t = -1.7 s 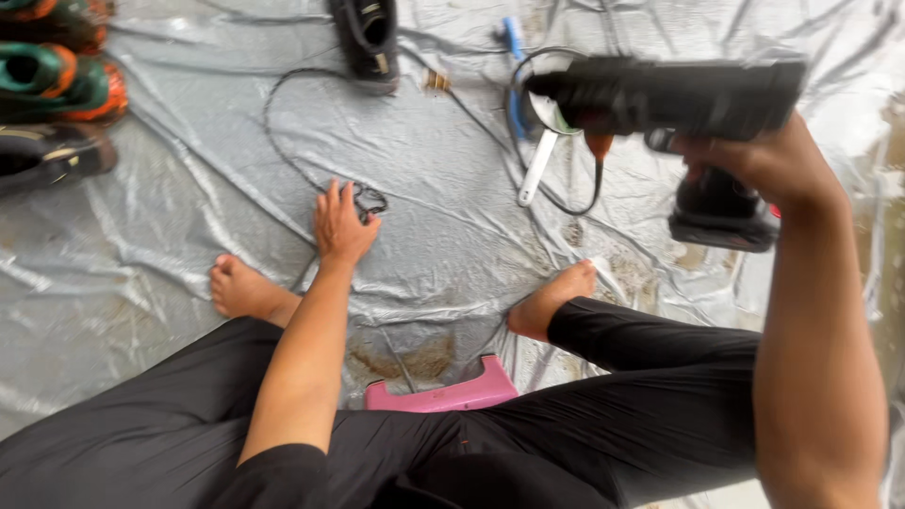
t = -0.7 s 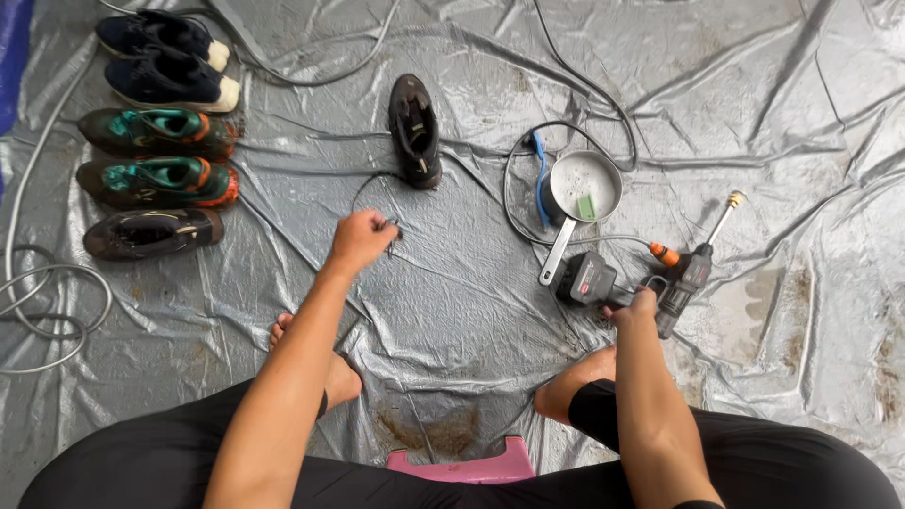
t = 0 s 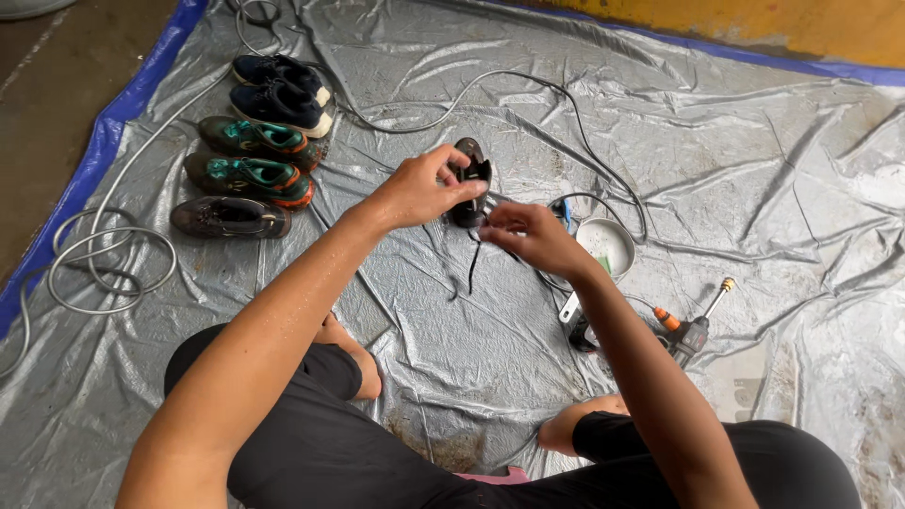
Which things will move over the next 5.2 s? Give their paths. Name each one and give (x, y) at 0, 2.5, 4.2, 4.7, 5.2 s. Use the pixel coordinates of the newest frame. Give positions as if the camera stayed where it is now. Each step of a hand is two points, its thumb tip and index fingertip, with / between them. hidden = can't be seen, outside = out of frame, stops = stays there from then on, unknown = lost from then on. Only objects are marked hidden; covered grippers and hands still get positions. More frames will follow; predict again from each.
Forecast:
black shoelace: (475, 240) (458, 208) (532, 153) (508, 102) (520, 116)
left hand: (476, 195)/(469, 177) (366, 102)/(340, 107) (449, 305)/(446, 307) (449, 189)/(473, 194) (469, 172)/(467, 184)
right hand: (482, 242)/(484, 242) (491, 361)/(502, 340) unknown

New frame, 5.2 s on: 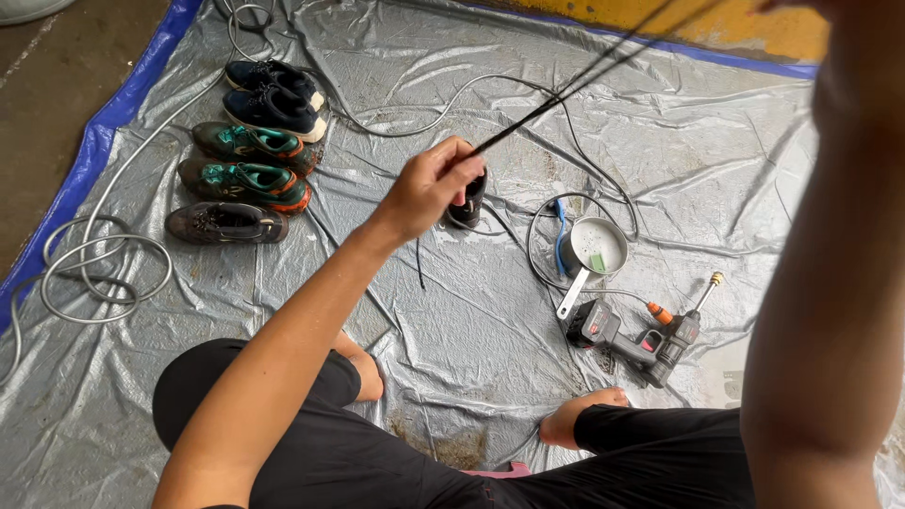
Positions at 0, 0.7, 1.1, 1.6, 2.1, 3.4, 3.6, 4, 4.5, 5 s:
black shoelace: (530, 116) (500, 161) (516, 223) (536, 186) (470, 238) hidden hidden hidden hidden hidden
dark brown unlaced shoe: (468, 195) (468, 195) (468, 195) (468, 195) (468, 195) (462, 157) (464, 164) (463, 135) (461, 153) (461, 153)
left hand: (481, 171)/(478, 183) (522, 130)/(524, 139) (420, 150)/(419, 169) (533, 223)/(520, 208) (489, 257)/(486, 268) (473, 174)/(466, 174) (465, 168)/(443, 176) (460, 153)/(454, 147) (435, 150)/(426, 157) (273, 215)/(253, 215)

